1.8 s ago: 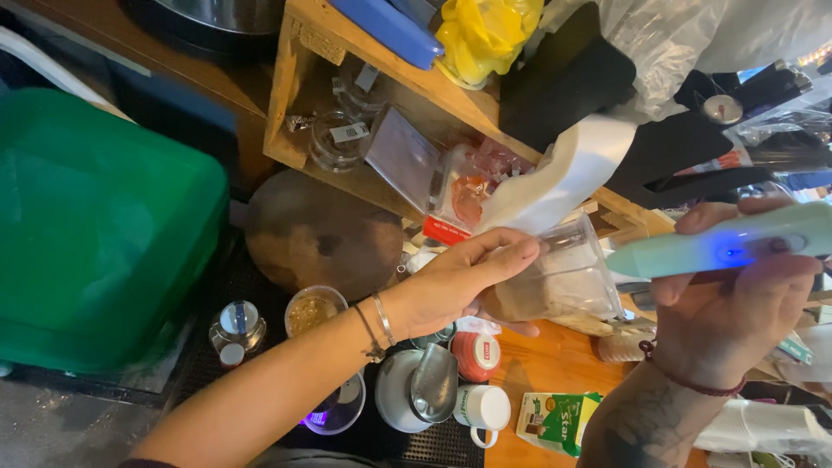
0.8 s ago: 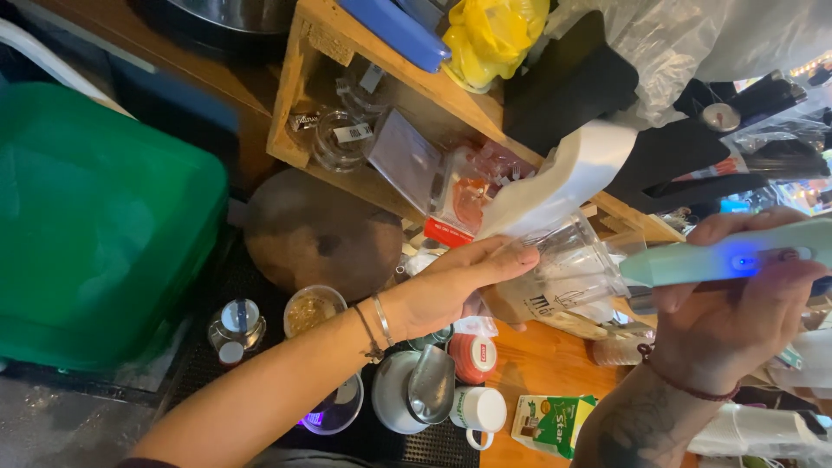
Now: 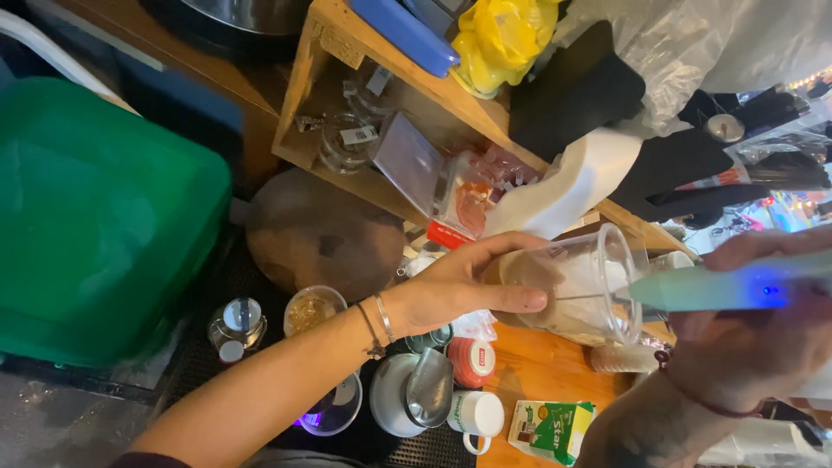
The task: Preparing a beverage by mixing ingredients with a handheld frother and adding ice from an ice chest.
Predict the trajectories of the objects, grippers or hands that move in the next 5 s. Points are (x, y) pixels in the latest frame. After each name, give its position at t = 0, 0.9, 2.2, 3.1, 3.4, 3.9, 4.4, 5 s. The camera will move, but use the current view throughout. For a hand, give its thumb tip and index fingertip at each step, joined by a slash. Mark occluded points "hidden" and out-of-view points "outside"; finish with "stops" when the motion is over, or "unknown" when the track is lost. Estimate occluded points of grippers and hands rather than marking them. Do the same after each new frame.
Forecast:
mint green handheld frother: (741, 286) (770, 335) (733, 321) (761, 312) (746, 279) (751, 281) (762, 286) (750, 269)
clear plastic cup of milky coffee: (569, 286) (579, 264) (576, 281) (580, 300) (577, 298) (574, 296) (567, 274) (550, 256)
left hand: (537, 298)/(549, 253) (561, 310)/(565, 210) (543, 341)/(543, 238) (521, 361)/(541, 234) (519, 363)/(545, 248) (514, 357)/(543, 250) (520, 348)/(535, 240) (520, 325)/(518, 222)
right hand: (749, 255)/(737, 269) (805, 329)/(797, 308) (786, 348)/(756, 293) (801, 298)/(783, 270) (789, 270)/(772, 246) (781, 276)/(767, 220) (809, 299)/(809, 257) (797, 297)/(799, 250)

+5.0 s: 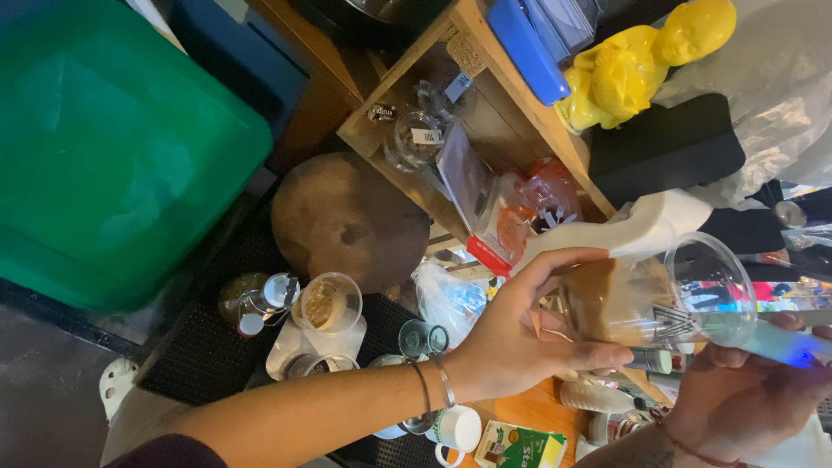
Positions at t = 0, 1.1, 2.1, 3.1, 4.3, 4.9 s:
mint green handheld frother: (780, 343) (783, 350) (797, 382) (795, 324) (603, 413) (341, 386)
clear plastic cup of milky coffee: (650, 299) (651, 301) (661, 336) (589, 336) (406, 377) (234, 404)
left hand: (618, 361)/(607, 258) (613, 351)/(615, 270) (598, 374)/(627, 282) (561, 392)/(580, 300) (403, 403)/(399, 312) (245, 419)/(211, 360)
right hand: (825, 378)/(828, 335) (825, 377)/(830, 336) (816, 374)/(831, 364) outside/(807, 284) (632, 448)/(596, 390) (339, 398)/(337, 370)

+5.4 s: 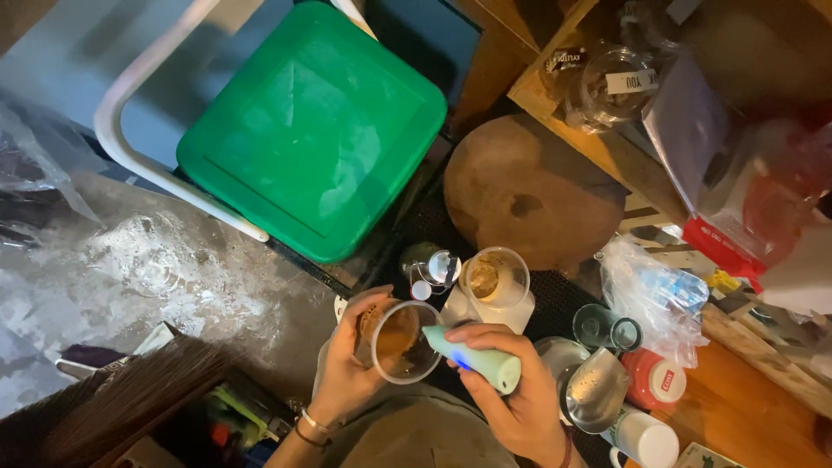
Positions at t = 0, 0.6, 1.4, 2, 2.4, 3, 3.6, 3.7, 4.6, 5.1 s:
mint green handheld frother: (471, 354) (462, 361) (452, 360) (433, 369) (439, 370) (448, 362) (441, 372) (441, 373) (439, 379) (467, 359)
clear plastic cup of milky coffee: (399, 337) (389, 327) (382, 324) (376, 328) (378, 330) (383, 332) (385, 333) (386, 333) (383, 332) (402, 348)
left hand: (405, 347)/(385, 299) (396, 335)/(374, 290) (388, 334)/(364, 288) (380, 340)/(357, 291) (381, 340)/(358, 290) (386, 336)/(365, 289) (381, 344)/(365, 292) (380, 343)/(366, 292) (383, 337)/(365, 290) (397, 362)/(396, 306)
right hand: (467, 372)/(471, 347) (460, 377)/(464, 353) (458, 381)/(455, 354) (438, 395)/(439, 364) (443, 396)/(444, 364) (450, 386)/(452, 356) (441, 397)/(441, 365) (438, 395)/(441, 365) (437, 403)/(438, 371) (465, 373)/(467, 344)

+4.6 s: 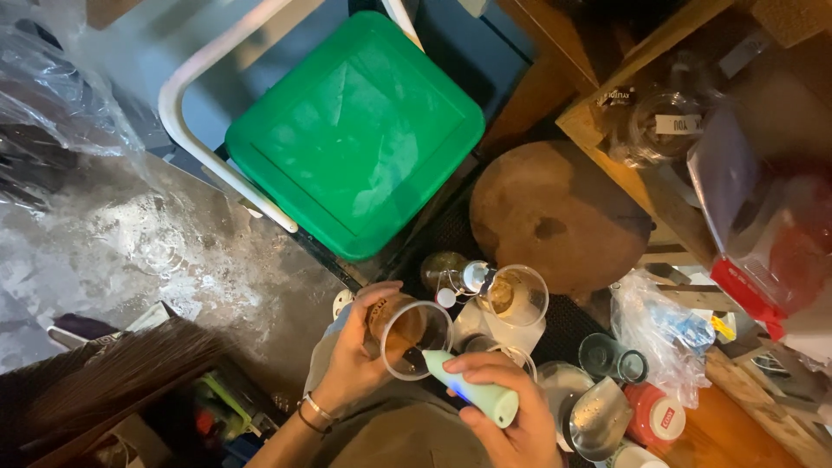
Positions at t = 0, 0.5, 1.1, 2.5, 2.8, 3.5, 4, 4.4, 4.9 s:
mint green handheld frother: (468, 385) (495, 368) (494, 371) (509, 373) (499, 382) (479, 388) (497, 391) (519, 388) (588, 378)
clear plastic cup of milky coffee: (408, 334) (426, 352) (417, 342) (412, 347) (411, 350) (405, 352) (404, 350) (421, 344) (434, 340)
left hand: (408, 339)/(395, 292) (420, 365)/(424, 310) (418, 344)/(399, 303) (422, 349)/(404, 303) (421, 352)/(404, 304) (419, 359)/(402, 305) (420, 350)/(404, 304) (431, 353)/(417, 301) (443, 352)/(434, 303)
right hand: (464, 408)/(468, 377) (492, 382)/(496, 354) (499, 388)/(498, 361) (515, 391)/(516, 363) (503, 403)/(502, 374) (477, 416)/(482, 385) (494, 413)/(498, 385) (527, 410)/(527, 382) (623, 388)/(609, 368)

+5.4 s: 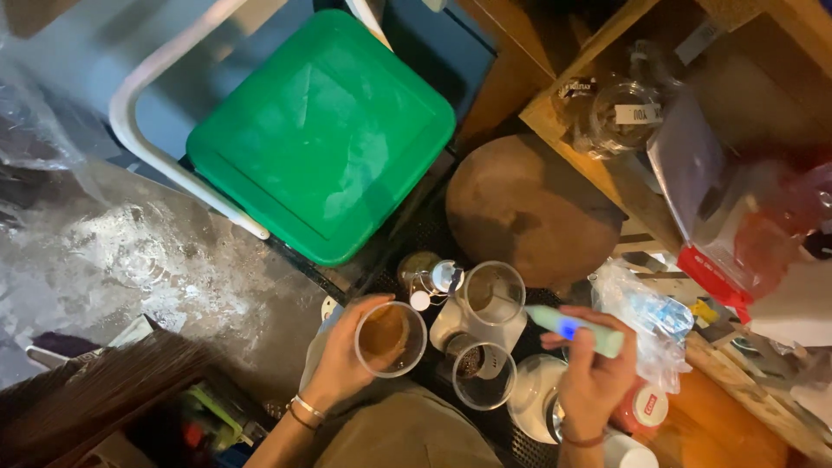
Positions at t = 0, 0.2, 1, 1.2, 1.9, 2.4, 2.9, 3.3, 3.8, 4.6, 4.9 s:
mint green handheld frother: (573, 329) (554, 326) (556, 327) (557, 329) (547, 320) (550, 323) (550, 325) (568, 334) (603, 385) (533, 356) (519, 349)
clear plastic cup of milky coffee: (389, 337) (383, 333) (384, 330) (383, 330) (383, 328) (387, 329) (383, 325) (384, 325) (386, 329) (353, 355) (324, 340)
left hand: (402, 346)/(390, 301) (397, 343)/(385, 298) (398, 343)/(384, 297) (397, 343)/(383, 297) (396, 341)/(383, 296) (399, 343)/(383, 295) (397, 338)/(381, 294) (397, 344)/(382, 295) (408, 354)/(391, 298) (384, 370)/(355, 324) (353, 361)/(329, 306)
right hand: (579, 328)/(587, 320) (560, 322)/(567, 315) (561, 324)/(570, 314) (561, 322)/(570, 315) (549, 319)/(560, 308) (555, 321)/(563, 312) (553, 322)/(562, 312) (581, 333)/(583, 325) (649, 391)/(647, 382) (551, 385)/(575, 363) (536, 387)/(567, 366)

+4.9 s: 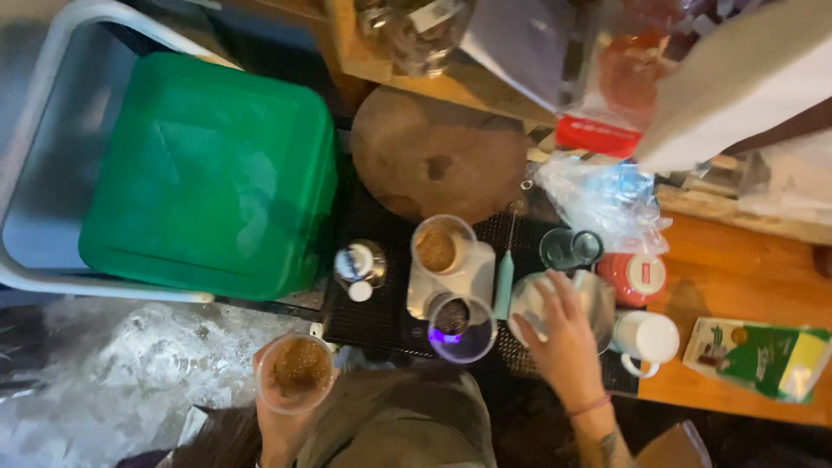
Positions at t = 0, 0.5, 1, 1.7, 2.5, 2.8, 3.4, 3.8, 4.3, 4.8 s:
mint green handheld frother: (504, 283) (504, 283) (502, 277) (514, 284) (581, 446) (538, 398) (508, 362) (519, 359) (511, 355) (503, 355)
clear plastic cup of milky coffee: (296, 372) (279, 377) (344, 340) (355, 324) stops
left hand: (335, 376)/(288, 338) (301, 391)/(279, 339) (365, 363)/(345, 309) (376, 343)/(347, 293) (352, 354)/(326, 300) (343, 399)/(339, 382) (444, 399)/(441, 357) (447, 386)/(447, 351) (443, 388)/(445, 349) (440, 383)/(443, 346)
right hand: (517, 316)/(535, 283) (488, 329)/(490, 312) (495, 296)/(510, 285) (511, 298)/(514, 304) (586, 464)/(588, 433) (531, 410)/(545, 390) (506, 366)/(516, 358) (517, 362)/(527, 355) (505, 360)/(518, 351) (494, 357)/(506, 351)

